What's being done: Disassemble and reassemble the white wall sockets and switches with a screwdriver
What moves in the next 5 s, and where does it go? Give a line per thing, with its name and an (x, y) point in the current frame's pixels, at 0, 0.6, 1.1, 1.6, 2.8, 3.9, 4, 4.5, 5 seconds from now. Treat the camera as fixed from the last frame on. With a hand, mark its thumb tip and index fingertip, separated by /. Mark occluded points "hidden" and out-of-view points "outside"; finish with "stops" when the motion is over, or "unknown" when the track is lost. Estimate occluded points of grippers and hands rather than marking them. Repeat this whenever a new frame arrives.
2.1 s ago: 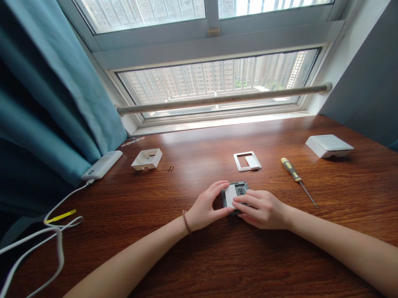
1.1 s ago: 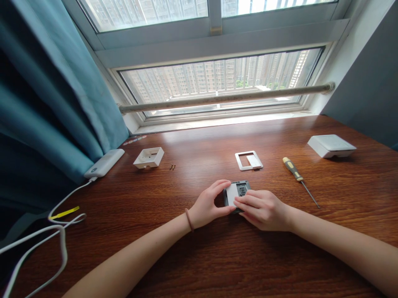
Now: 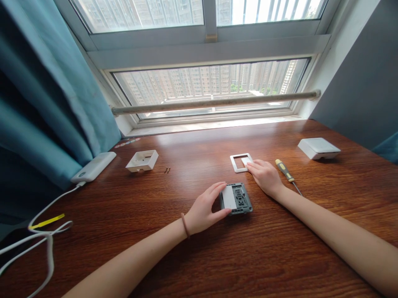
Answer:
white rocker button: (247, 161) (229, 203) (242, 189) (241, 194) (241, 198) stops
right hand: (252, 170)/(245, 165) (239, 225)/(229, 216) (242, 182)/(240, 176) (240, 188)/(238, 185) (241, 189)/(240, 188) (240, 189)/(242, 188) (239, 192)/(241, 186) stops

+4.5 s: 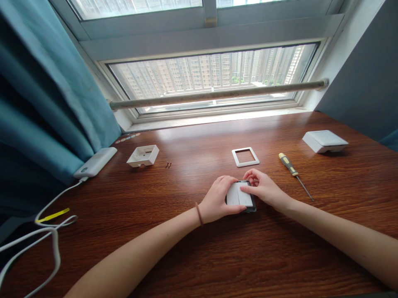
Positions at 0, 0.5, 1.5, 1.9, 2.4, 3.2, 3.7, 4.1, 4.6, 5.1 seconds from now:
white square switch frame: (246, 156) (246, 156) (246, 156) (246, 156) (246, 156) (245, 153) (233, 183) (236, 184) (236, 190) (237, 193)
left hand: (246, 210)/(242, 183) (247, 210)/(244, 182) (245, 206)/(240, 179) (236, 195)/(235, 182) (233, 189)/(230, 175) (223, 177)/(222, 172) (221, 177)/(223, 173) (227, 185)/(224, 171) (231, 213)/(226, 179) (231, 216)/(229, 186)
right hand: (240, 188)/(244, 180) (241, 187)/(245, 181) (241, 198)/(239, 177) (240, 190)/(239, 183) (245, 173)/(242, 170) (255, 168)/(248, 166) (250, 178)/(246, 165) (248, 173)/(244, 170) (246, 179)/(242, 175) (246, 182)/(242, 178)

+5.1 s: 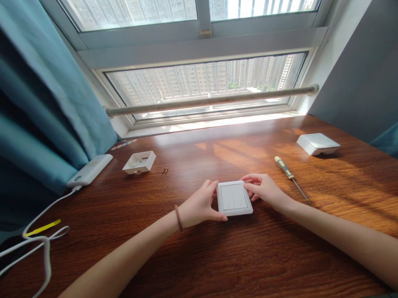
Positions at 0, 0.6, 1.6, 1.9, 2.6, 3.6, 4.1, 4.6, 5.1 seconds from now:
grey switch base with white rocker: (234, 199) (234, 199) (229, 186) (229, 184) (167, 154) (164, 157) stops
white rocker button: (239, 196) (240, 196) (235, 186) (235, 184) (171, 152) (168, 156) stops
white square switch frame: (234, 198) (235, 198) (230, 185) (230, 183) (167, 152) (164, 156) (163, 157) stops
left hand: (229, 222)/(227, 191) (229, 221)/(226, 190) (219, 191)/(221, 183) (217, 188)/(218, 180) (158, 158)/(158, 155) (157, 162)/(154, 159) (154, 161)/(154, 158) (174, 160)/(169, 157) (222, 201)/(219, 204)
right hand: (243, 187)/(240, 183) (243, 186)/(240, 184) (244, 179)/(247, 177) (245, 177)/(246, 175) (243, 179)/(242, 177) (242, 180)/(241, 179) (242, 181)/(240, 179) (245, 178)/(248, 185) (313, 142)/(344, 126)

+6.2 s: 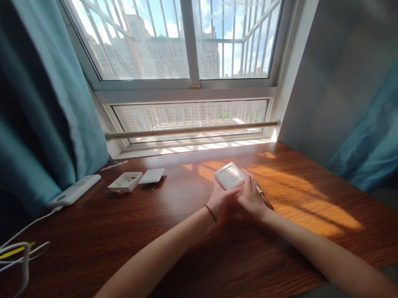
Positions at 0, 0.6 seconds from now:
white wall socket with back box: (229, 178) (204, 203)
right hand: (232, 193)/(241, 170) (219, 229)/(218, 200)

